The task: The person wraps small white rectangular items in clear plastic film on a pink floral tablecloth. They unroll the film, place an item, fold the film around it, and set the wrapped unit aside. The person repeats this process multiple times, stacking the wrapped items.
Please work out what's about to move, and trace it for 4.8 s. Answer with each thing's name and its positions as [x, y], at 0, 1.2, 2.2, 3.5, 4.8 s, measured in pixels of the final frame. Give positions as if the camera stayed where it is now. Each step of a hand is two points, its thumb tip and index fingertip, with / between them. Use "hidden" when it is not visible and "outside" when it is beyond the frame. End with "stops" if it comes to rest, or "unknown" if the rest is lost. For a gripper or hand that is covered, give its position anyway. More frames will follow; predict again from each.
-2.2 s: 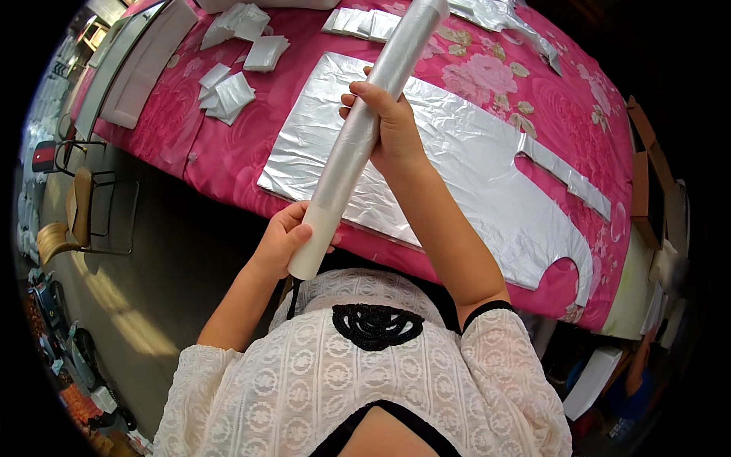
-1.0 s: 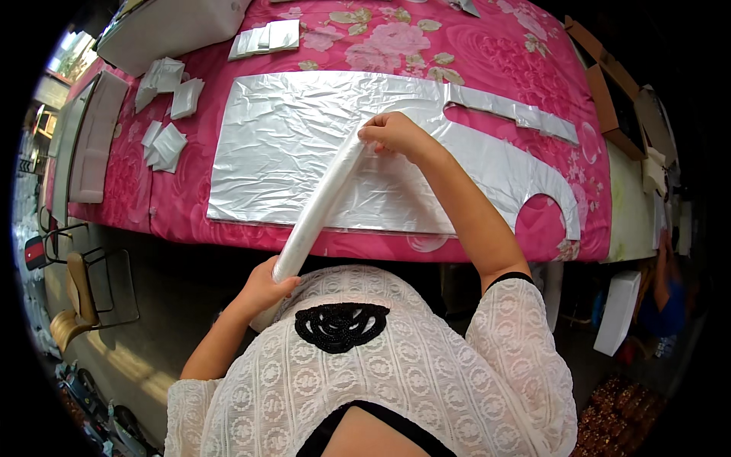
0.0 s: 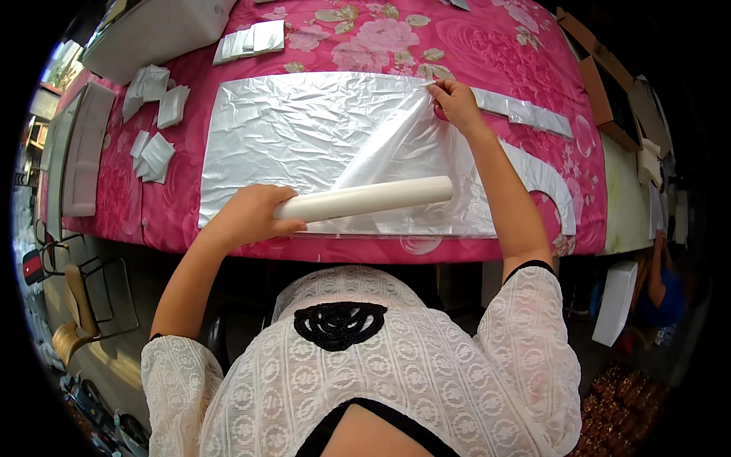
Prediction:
white plastic tube: [348, 202] [451, 117] [367, 94] stops
thin translucent plastic apron: [385, 139] [361, 151] [360, 178] [360, 143] [358, 158]
left hand: [300, 231]/[295, 205] [371, 266]/[369, 208] [352, 254]/[360, 237] [356, 175]/[348, 138] [344, 171]/[329, 141]
right hand: [430, 88]/[429, 92] [456, 137]/[460, 113] [382, 171]/[360, 154] [369, 152]/[375, 164] [376, 167]/[376, 173]

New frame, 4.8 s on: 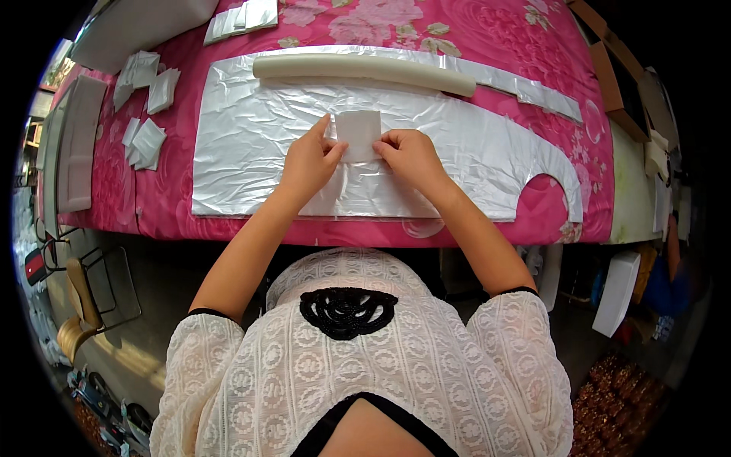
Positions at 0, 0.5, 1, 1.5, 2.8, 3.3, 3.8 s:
white plastic tube: [365, 69] [365, 69] [365, 69] [365, 69] [374, 83] [405, 144] [433, 155]
thin translucent plastic apron: [371, 174] [371, 174] [371, 174] [371, 174] [371, 174] [422, 140] [467, 167]
left hand: [343, 149]/[326, 118] [375, 160]/[365, 111] [350, 177]/[333, 139] [290, 245]/[292, 253] [277, 104]/[278, 81] [416, 206]/[411, 150] [411, 168]/[410, 162]
right hand: [377, 145]/[376, 151] [374, 139]/[379, 149] [357, 139]/[363, 106] [269, 242]/[256, 210] [427, 128]/[430, 97] [534, 163]/[543, 151] [415, 207]/[424, 194]

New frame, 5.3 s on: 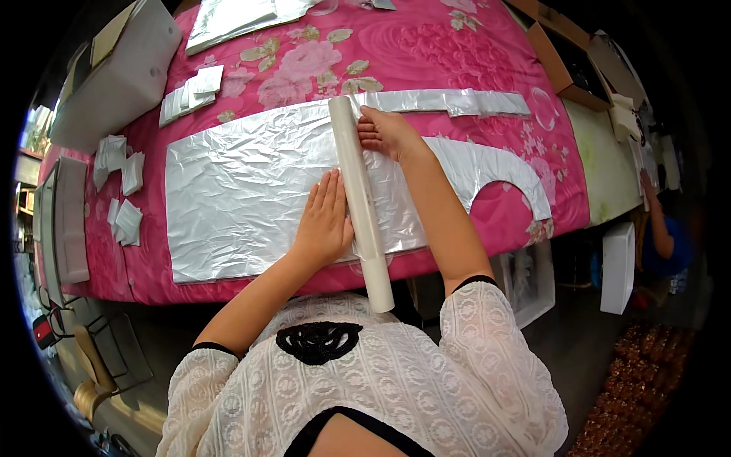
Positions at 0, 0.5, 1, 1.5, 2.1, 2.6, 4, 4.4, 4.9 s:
white plastic tube: [360, 200] [360, 200] [360, 200] [250, 230] [174, 245] [187, 212] [266, 274] [268, 300] [302, 208]
thin translucent plastic apron: [308, 189] [291, 183] [270, 189] [233, 201] [186, 211] [205, 165] [279, 236] [379, 143] [320, 191]
left hand: [346, 218]/[338, 177] [349, 220]/[340, 181] [320, 233]/[311, 191] [194, 273]/[183, 249] [219, 302]/[189, 284] [243, 289]/[239, 265] [272, 314]/[264, 302] [237, 345]/[248, 333] [300, 253]/[304, 214]
right hand: [363, 105]/[356, 121] [276, 100]/[280, 90] [301, 224]/[283, 206] [225, 315]/[222, 304] [167, 253]/[152, 220] [171, 210]/[187, 186] [292, 160]/[298, 162] [420, 84]/[422, 86] [323, 115]/[325, 115]

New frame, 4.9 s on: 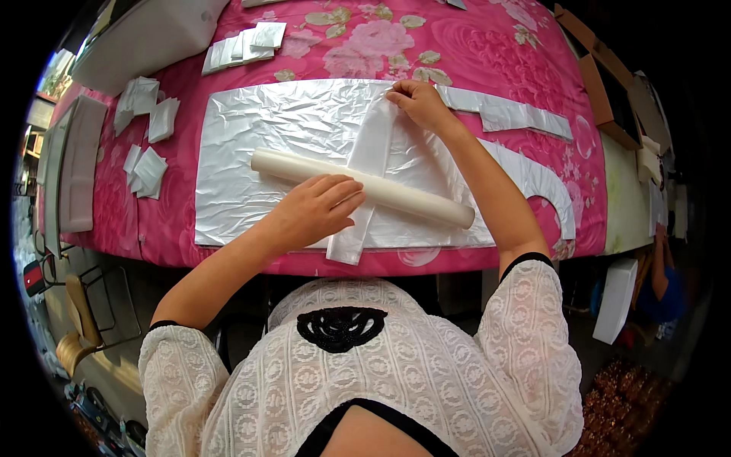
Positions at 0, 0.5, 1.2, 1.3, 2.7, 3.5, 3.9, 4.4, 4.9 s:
white plastic tube: [363, 186] [364, 188] [370, 165] [366, 127] [369, 103] stops
thin translucent plastic apron: [365, 171] [366, 163] [359, 182] [358, 180] [359, 201] [362, 166] [360, 165] [359, 185] [348, 174]
left hand: [346, 231]/[361, 192] [364, 281]/[379, 231] [360, 266]/[380, 241] [359, 267]/[379, 242] [343, 228]/[353, 204] [365, 211]/[356, 167] [347, 195]/[358, 175] [341, 210]/[341, 181] [340, 186]/[314, 153]
right hand: [388, 96]/[389, 97] [369, 196]/[359, 166] [388, 172]/[363, 152] [378, 135]/[357, 113] [378, 214]/[371, 207] [376, 187]/[380, 161] [384, 181]/[367, 168] [374, 192]/[371, 190] [360, 172]/[378, 187]

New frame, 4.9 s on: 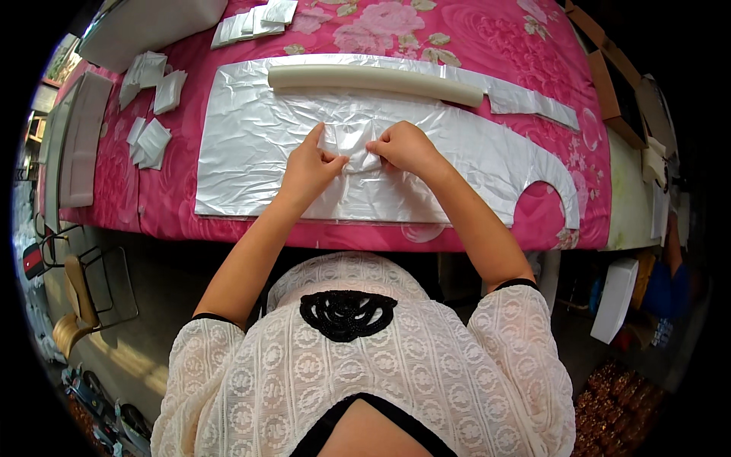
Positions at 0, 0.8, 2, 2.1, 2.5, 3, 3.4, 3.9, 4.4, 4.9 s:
white plastic tube: [377, 80] [377, 80] [377, 80] [377, 80] [388, 90] [406, 164] [421, 163] [424, 168] [433, 171] [433, 171]
thin translucent plastic apron: [354, 147] [365, 156] [154, 145] [155, 142] [155, 142] hidden hidden hidden hidden hidden
thin translucent plastic apron: [371, 183] [371, 183] [371, 183] [371, 183] [371, 183] [406, 153] [402, 153] [390, 147] [406, 154] [394, 153]
left hand: [346, 159]/[320, 127] [386, 183]/[360, 123] [152, 147]/[149, 144] [142, 135]/[133, 128] [288, 166]/[285, 127] [422, 215]/[428, 162] [432, 214]/[444, 175] [432, 217]/[444, 185] [463, 193]/[463, 191] [451, 198]/[445, 193]
right hand: [366, 146]/[384, 162] [377, 165]/[391, 160] [283, 228]/[274, 204] [291, 222]/[281, 195] [425, 115]/[428, 88] [518, 166]/[529, 149] [557, 187]/[562, 181] [566, 198]/[568, 197] [462, 209]/[473, 209] [455, 208]/[474, 174]

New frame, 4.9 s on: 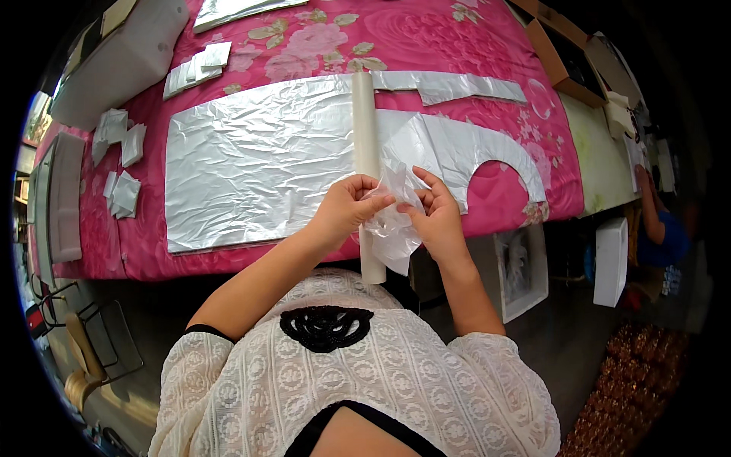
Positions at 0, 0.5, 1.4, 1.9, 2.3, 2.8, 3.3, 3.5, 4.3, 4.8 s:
white plastic tube: [368, 174] [368, 174] [370, 182] [370, 185] [371, 183] [371, 183] [371, 183] [371, 181] [196, 208] [205, 175]
thin translucent plastic apron: [331, 166] [313, 162] [310, 168] [308, 173] [300, 167] [298, 166] [290, 163] [289, 162] [219, 171] [239, 131]
left hand: [389, 196]/[386, 193] [367, 189]/[372, 194] [289, 168]/[290, 138] [355, 178]/[350, 141] [352, 179]/[352, 143] [355, 180]/[353, 144] [319, 210]/[318, 169] [247, 227]/[237, 193] [219, 273]/[191, 259] [241, 258]/[235, 238]
right hand: [397, 205]/[413, 169] [570, 178]/[581, 173] [373, 259]/[390, 256] [371, 184]/[385, 194] [382, 71]/[370, 78] [327, 82]/[323, 62] [325, 181]/[309, 157] [390, 203]/[379, 168] [176, 223]/[167, 207] [173, 162]/[188, 140]

